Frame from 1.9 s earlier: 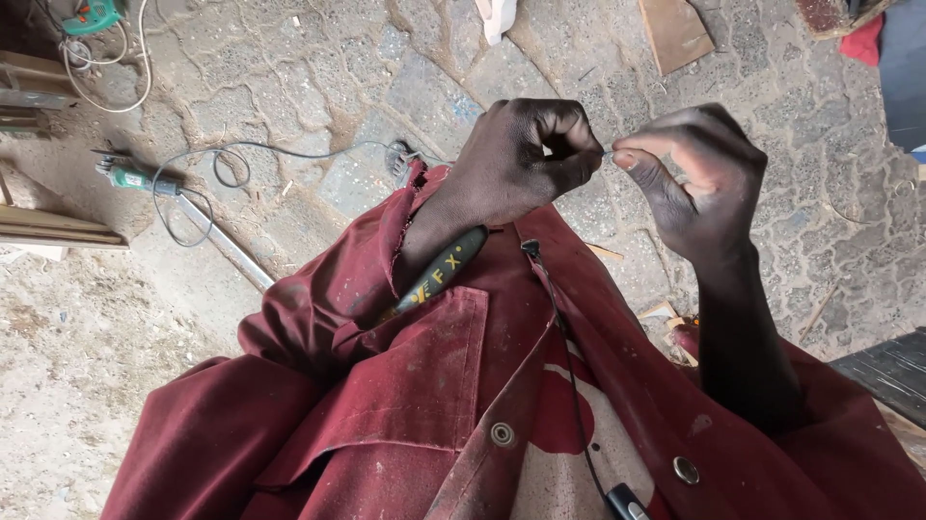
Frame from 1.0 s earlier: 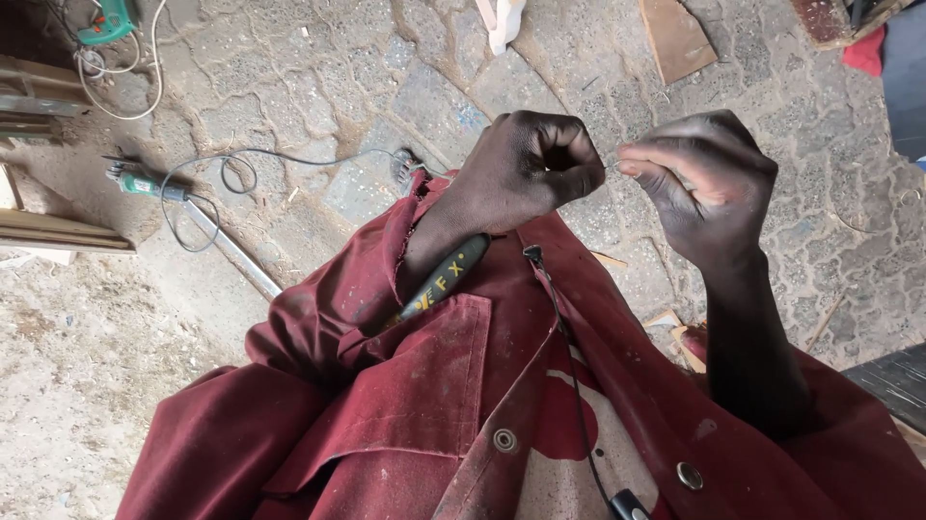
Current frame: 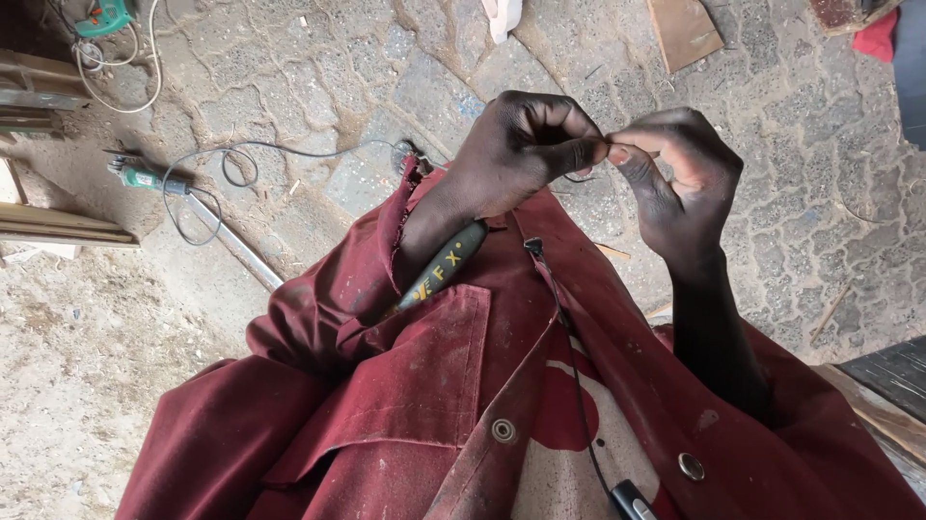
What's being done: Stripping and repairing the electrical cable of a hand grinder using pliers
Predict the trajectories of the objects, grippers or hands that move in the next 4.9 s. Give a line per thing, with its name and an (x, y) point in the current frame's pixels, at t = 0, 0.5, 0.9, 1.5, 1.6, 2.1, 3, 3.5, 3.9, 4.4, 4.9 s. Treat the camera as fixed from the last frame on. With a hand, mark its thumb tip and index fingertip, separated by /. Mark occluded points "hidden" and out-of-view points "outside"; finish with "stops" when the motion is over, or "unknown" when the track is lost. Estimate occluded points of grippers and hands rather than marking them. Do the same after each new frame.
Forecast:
black electrical cable with blue and brown wires: (606, 144) (614, 152) (609, 145) (617, 139) (613, 133) (611, 136) (612, 143) (594, 124) (613, 150) (608, 155) (601, 138)
left hand: (608, 154)/(600, 157) (611, 152)/(610, 159) (599, 148)/(602, 153) (614, 143)/(617, 138) (614, 135)/(616, 132) (611, 148)/(610, 150) (606, 154)/(606, 153) (587, 121)/(590, 123) (608, 142)/(581, 131) (612, 170)/(607, 159) (605, 146)/(601, 144)
right hand: (615, 144)/(613, 144) (635, 155)/(627, 183) (631, 146)/(636, 132) (632, 144)/(621, 165) (649, 124)/(625, 162) (627, 130)/(625, 126) (619, 144)/(624, 134) (622, 151)/(606, 136) (629, 152)/(615, 166) (630, 142)/(620, 177) (624, 151)/(633, 125)

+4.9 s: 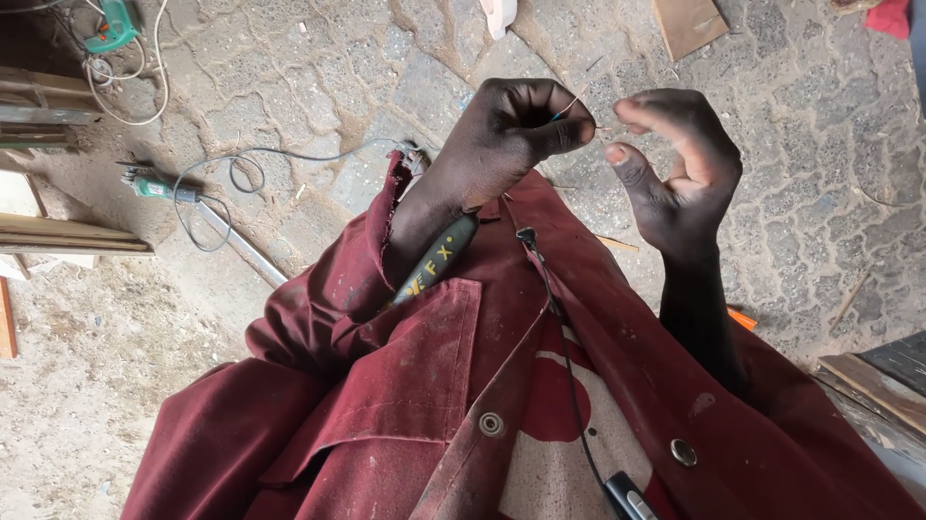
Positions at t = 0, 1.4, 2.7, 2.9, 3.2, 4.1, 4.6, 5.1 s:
black electrical cable with blue and brown wires: (590, 127) (587, 123) (593, 121) (598, 119) (528, 55) (441, 51) (503, 48) (497, 66)
pliers with yellow and grey handles: (437, 259) (437, 259) (437, 259) (437, 259) (437, 259) (496, 147) (585, 104) (543, 112)
left hand: (595, 135)/(591, 133) (603, 129)/(593, 146) (599, 127)/(595, 127) (598, 129)/(595, 126) (543, 66)/(538, 67) (456, 50)/(443, 64) (524, 62)/(514, 54) (519, 76)/(508, 64)
right hand: (613, 139)/(622, 112) (615, 127)/(602, 144) (621, 127)/(618, 158) (648, 108)/(648, 148) (598, 150)/(581, 166) (518, 185)/(513, 143) (570, 195)/(570, 172) (540, 193)/(536, 172)

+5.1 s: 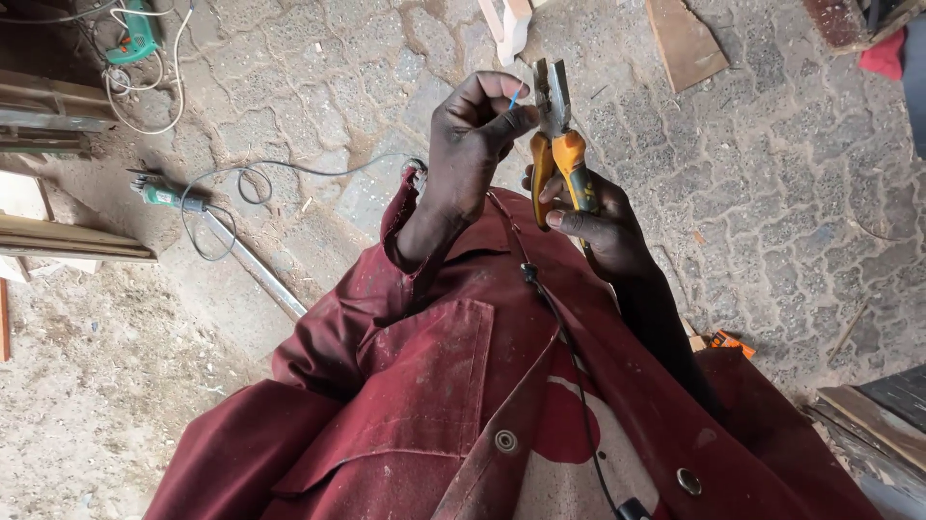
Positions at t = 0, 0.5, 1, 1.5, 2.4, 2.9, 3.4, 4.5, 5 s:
black electrical cable with blue and brown wires: (517, 98) (521, 107) (525, 117) (518, 133) (505, 123) (433, 42) (600, 123) (586, 141) (586, 140)
pliers with yellow and grey handles: (557, 142) (556, 143) (553, 147) (553, 165) (600, 127) (543, 187) (420, 323) (424, 287) (424, 287)
left hand: (536, 109)/(527, 97) (538, 120)/(527, 114) (530, 125)/(533, 140) (542, 173)/(519, 155) (547, 123)/(514, 148) (459, 44)/(466, 78) (605, 138)/(609, 155) (588, 154)/(587, 163) (588, 155)/(585, 153)
right hand: (551, 218)/(548, 198) (551, 218)/(547, 197) (546, 208)/(544, 202) (534, 204)/(554, 239) (581, 168)/(559, 152) (545, 235)/(566, 224) (386, 323)/(410, 313) (605, 154)/(603, 169) (641, 133)/(610, 136)

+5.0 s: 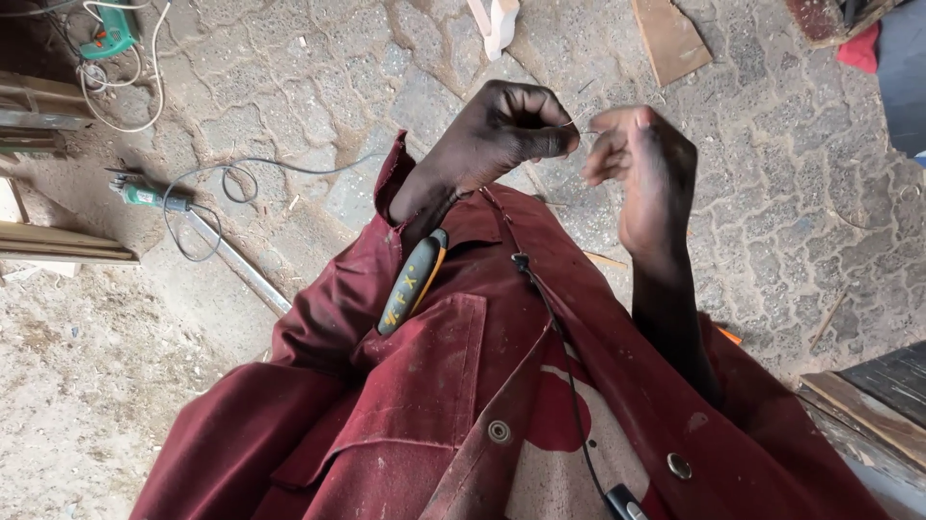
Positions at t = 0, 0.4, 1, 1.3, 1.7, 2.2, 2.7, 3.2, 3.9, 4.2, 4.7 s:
left hand: (578, 145)/(574, 143) (580, 142)/(574, 143) (581, 159)/(580, 156) (569, 148)/(578, 147) (584, 153)/(575, 153) (569, 118)/(561, 129) (583, 150)/(572, 150) (572, 135)/(565, 135) (591, 149)/(587, 153) (584, 135)/(581, 139) (564, 97)/(567, 106)
right hand: (630, 121)/(599, 126) (606, 135)/(597, 134) (611, 135)/(601, 167) (602, 153)/(600, 116) (594, 144)/(592, 148) (593, 141)/(599, 106) (597, 140)/(596, 148) (622, 121)/(630, 93) (598, 147)/(592, 163) (613, 145)/(605, 161) (628, 121)/(616, 140)

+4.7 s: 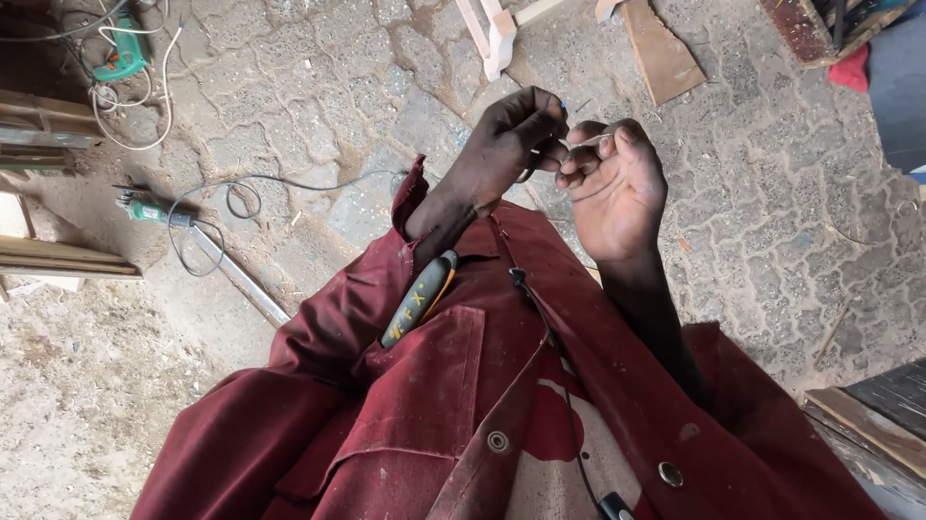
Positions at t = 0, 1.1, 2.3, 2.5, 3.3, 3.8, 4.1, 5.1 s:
black electrical cable with blue and brown wires: (564, 130) (584, 114) (592, 104) (594, 102) (571, 104) (575, 94) (570, 100) (593, 93)
left hand: (558, 114)/(561, 122) (575, 111)/(577, 129) (573, 100)/(576, 109) (584, 99)/(583, 115) (578, 76)/(581, 95) (571, 69)/(570, 94) (559, 72)/(565, 91) (593, 66)/(588, 92)
right hand: (620, 137)/(609, 155) (645, 106)/(633, 132) (590, 120)/(590, 147) (596, 114)/(597, 144) (599, 103)/(592, 123) (629, 81)/(621, 128) (621, 84)/(618, 132) (692, 92)/(654, 115)

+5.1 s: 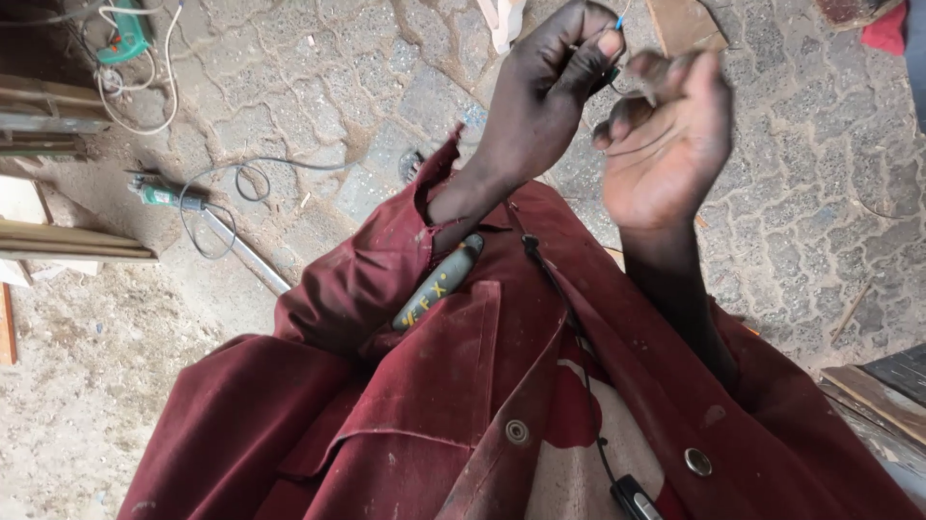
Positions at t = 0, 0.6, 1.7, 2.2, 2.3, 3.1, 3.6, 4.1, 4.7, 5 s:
black electrical cable with blue and brown wires: (611, 65) (612, 99) (621, 59) (621, 45) (612, 50) (580, 69) (576, 62) (551, 9) (607, 91) (601, 90)
left hand: (610, 35)/(605, 64) (615, 63)/(619, 79) (593, 59)/(591, 39) (601, 98)/(618, 17) (612, 104)/(613, 21) (583, 63)/(605, 69) (572, 41)/(585, 72) (535, 11)/(542, 36) (609, 76)/(630, 75) (608, 71)/(602, 94)
right hand: (718, 61)/(675, 87) (614, 92)/(598, 134) (666, 57)/(625, 89) (635, 58)/(595, 78) (623, 60)/(590, 84) (606, 63)/(574, 96) (591, 68)/(578, 127) (648, 106)/(595, 155) (610, 98)/(589, 130) (606, 101)/(601, 132)

